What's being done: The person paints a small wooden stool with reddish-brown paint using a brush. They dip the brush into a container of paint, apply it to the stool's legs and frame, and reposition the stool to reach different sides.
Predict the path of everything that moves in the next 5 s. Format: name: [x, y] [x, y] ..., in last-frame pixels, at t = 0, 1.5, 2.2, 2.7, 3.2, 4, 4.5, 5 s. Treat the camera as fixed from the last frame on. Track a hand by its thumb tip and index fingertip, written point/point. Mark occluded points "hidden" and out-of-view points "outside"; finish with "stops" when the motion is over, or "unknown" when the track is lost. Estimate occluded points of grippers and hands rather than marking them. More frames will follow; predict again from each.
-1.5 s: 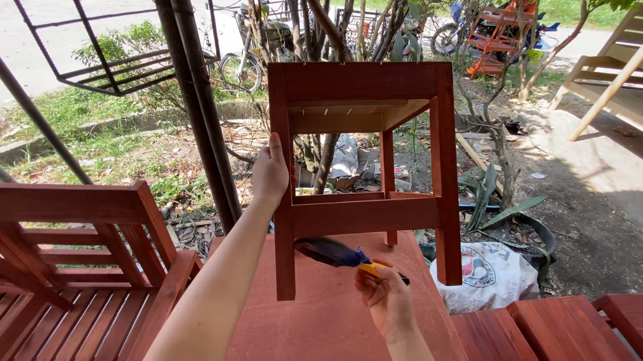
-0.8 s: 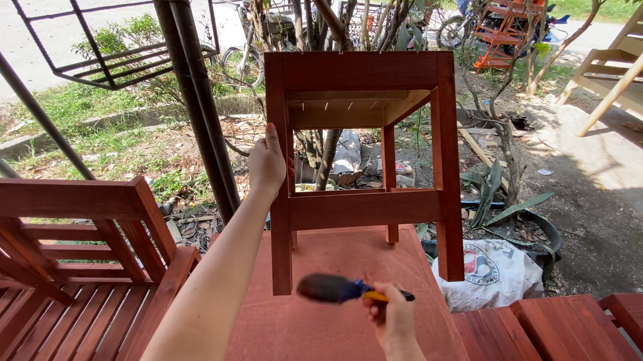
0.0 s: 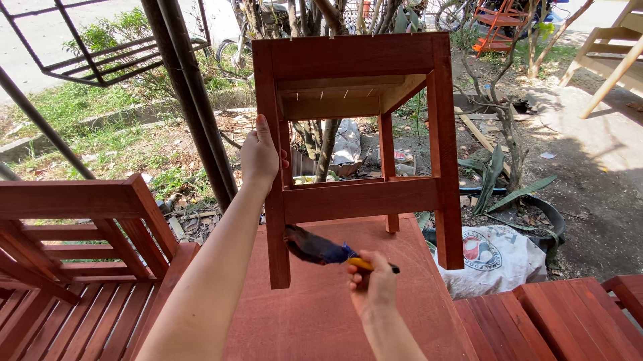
small reddish-brown wooden stool: [355, 143] [352, 145] [350, 143] [345, 143] [342, 142] [353, 138] [362, 148] [366, 151]
paintbrush with yellow and black handle: [341, 255] [355, 251] [334, 251] [326, 258] [323, 250] [402, 272] [435, 251] [425, 241]
left hand: [260, 117]/[272, 134] [258, 116]/[274, 146] [257, 120]/[267, 148] [254, 136]/[266, 158] [246, 133]/[261, 158] [268, 119]/[278, 155] [289, 126]/[297, 155] [296, 134]/[301, 158]
right hand: [364, 253]/[365, 261] [379, 247]/[381, 252] [354, 249]/[360, 255] [345, 256]/[354, 264] [343, 250]/[344, 254] [397, 295]/[398, 294] [417, 267]/[415, 271] [412, 257]/[410, 258]

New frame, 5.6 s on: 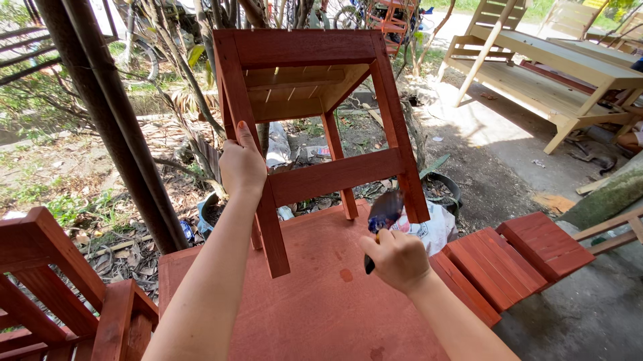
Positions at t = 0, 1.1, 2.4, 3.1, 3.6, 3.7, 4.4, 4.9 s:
small reddish-brown wooden stool: [315, 137] [310, 142] [307, 148] [306, 154] [304, 156] [304, 156] [308, 148] [308, 152]
paintbrush with yellow and black handle: [379, 227] [397, 214] [395, 217] [392, 204] [379, 207] [390, 205] [414, 250] [317, 239]
left hand: [240, 122]/[246, 150] [240, 130]/[246, 158] [241, 133]/[243, 158] [240, 140]/[245, 165] [238, 144]/[239, 166] [238, 144]/[241, 167] [239, 138]/[247, 163] [236, 143]/[245, 168]
right hand: [376, 238]/[376, 246] [391, 227]/[391, 226] [388, 227]/[393, 231] [390, 206]/[397, 217] [371, 210]/[373, 214] [387, 205]/[392, 213] [416, 248]/[423, 255] [335, 232]/[337, 240]

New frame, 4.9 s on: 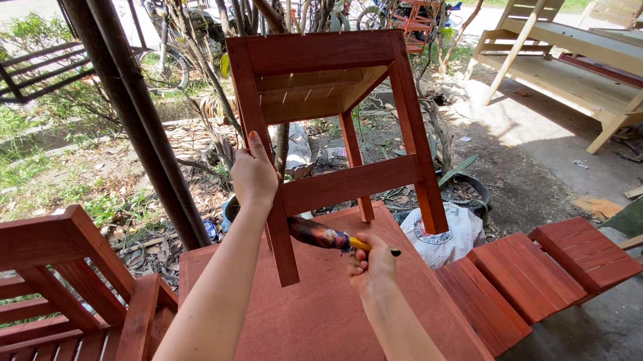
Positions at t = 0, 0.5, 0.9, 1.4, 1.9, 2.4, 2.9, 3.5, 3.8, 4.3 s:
small reddish-brown wooden stool: [331, 142] [330, 142] [329, 148] [328, 145] [340, 166] [348, 183] [330, 162] [334, 157] [343, 172] [368, 196]
paintbrush with yellow and black handle: [341, 240] [352, 278] [484, 172] [485, 274] [516, 198] [473, 90] [456, 220] [501, 258] [470, 220] [425, 256]
left hand: [251, 132]/[262, 161] [248, 131]/[258, 156] [249, 136]/[262, 162] [251, 131]/[260, 157] [253, 156]/[270, 178] [254, 166]/[261, 175] [237, 128]/[248, 154] [241, 121]/[248, 142] [243, 138]/[245, 150] [255, 211]/[258, 217]
right hand: [361, 232]/[363, 242] [372, 262]/[379, 270] [514, 171]/[513, 180] [513, 272]/[520, 285] [565, 203]/[549, 206] [499, 93]/[501, 94] [481, 229]/[479, 229] [531, 261]/[529, 265] [511, 217]/[504, 221] [448, 252]/[441, 247]

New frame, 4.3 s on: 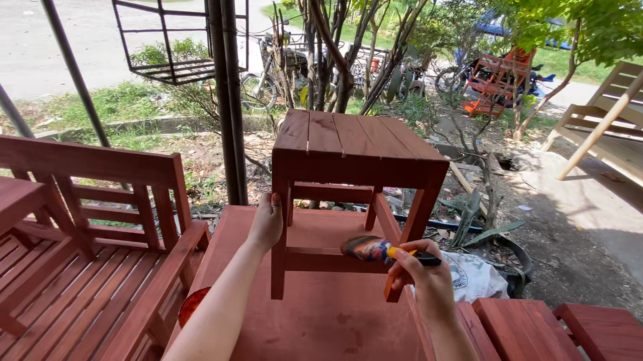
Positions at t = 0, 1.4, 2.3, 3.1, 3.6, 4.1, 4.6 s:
paintbrush with yellow and black handle: [388, 252] [351, 273] [365, 294] [414, 287] [351, 297] [342, 283] [407, 274]
left hand: [278, 189]/[281, 197] [261, 245]/[262, 225] [247, 245]/[251, 228] [245, 247]/[252, 230] [242, 250]/[250, 232] [237, 243]/[247, 226] [241, 237]/[245, 219]
right hand: [405, 251]/[403, 250] [364, 260]/[365, 267] [360, 307]/[365, 303] [417, 291]/[419, 293] [339, 312]/[346, 309] [354, 275]/[357, 282] [417, 263]/[422, 272]

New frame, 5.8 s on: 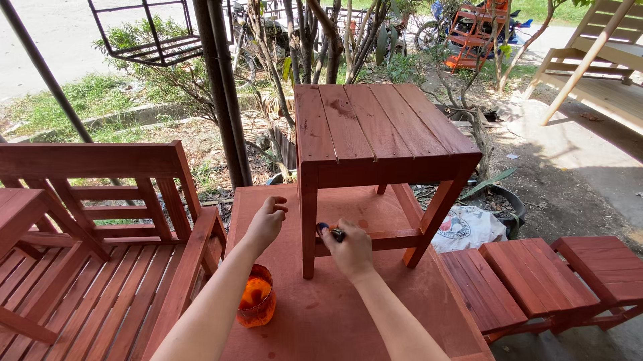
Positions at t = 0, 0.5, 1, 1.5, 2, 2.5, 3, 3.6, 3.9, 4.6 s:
paintbrush with yellow and black handle: [329, 232] [362, 207] [350, 230] [344, 237] [343, 228] [332, 233] [332, 237] [338, 245] [331, 240] [331, 238]
left hand: [282, 211]/[286, 200] [272, 209]/[274, 198] [263, 209]/[267, 199] [256, 209]/[260, 198] [253, 213]/[258, 202] [255, 214]/[260, 202] [252, 216]/[256, 202] [256, 213]/[261, 200] [258, 213]/[263, 201] [252, 210]/[258, 199]
right hand: [325, 230]/[335, 236] [385, 201]/[376, 204] [366, 219]/[361, 223] [356, 225]/[352, 229] [359, 223]/[353, 226] [339, 227]/[336, 236] [337, 233]/[334, 242] [346, 236]/[345, 246] [336, 236]/[336, 244] [336, 232]/[335, 242]

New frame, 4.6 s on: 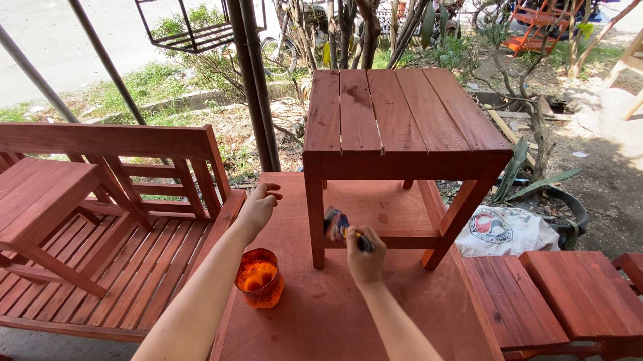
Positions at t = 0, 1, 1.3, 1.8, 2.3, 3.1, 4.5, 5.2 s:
paintbrush with yellow and black handle: [346, 231] [353, 211] [373, 198] [357, 212] [362, 217] [372, 196] [430, 237] [453, 216]
left hand: [272, 198]/[279, 187] [278, 197]/[285, 187] [278, 198]/[284, 187] [260, 203]/[266, 191] [281, 189]/[287, 180] [275, 191]/[283, 182] [331, 207]/[331, 194] [333, 206]/[333, 193]
right hand: [350, 226]/[350, 235] [365, 201]/[359, 204] [397, 194]/[388, 194] [373, 208]/[366, 209] [370, 209]/[370, 217] [394, 194]/[388, 196] [409, 253]/[414, 242] [439, 233]/[442, 228]

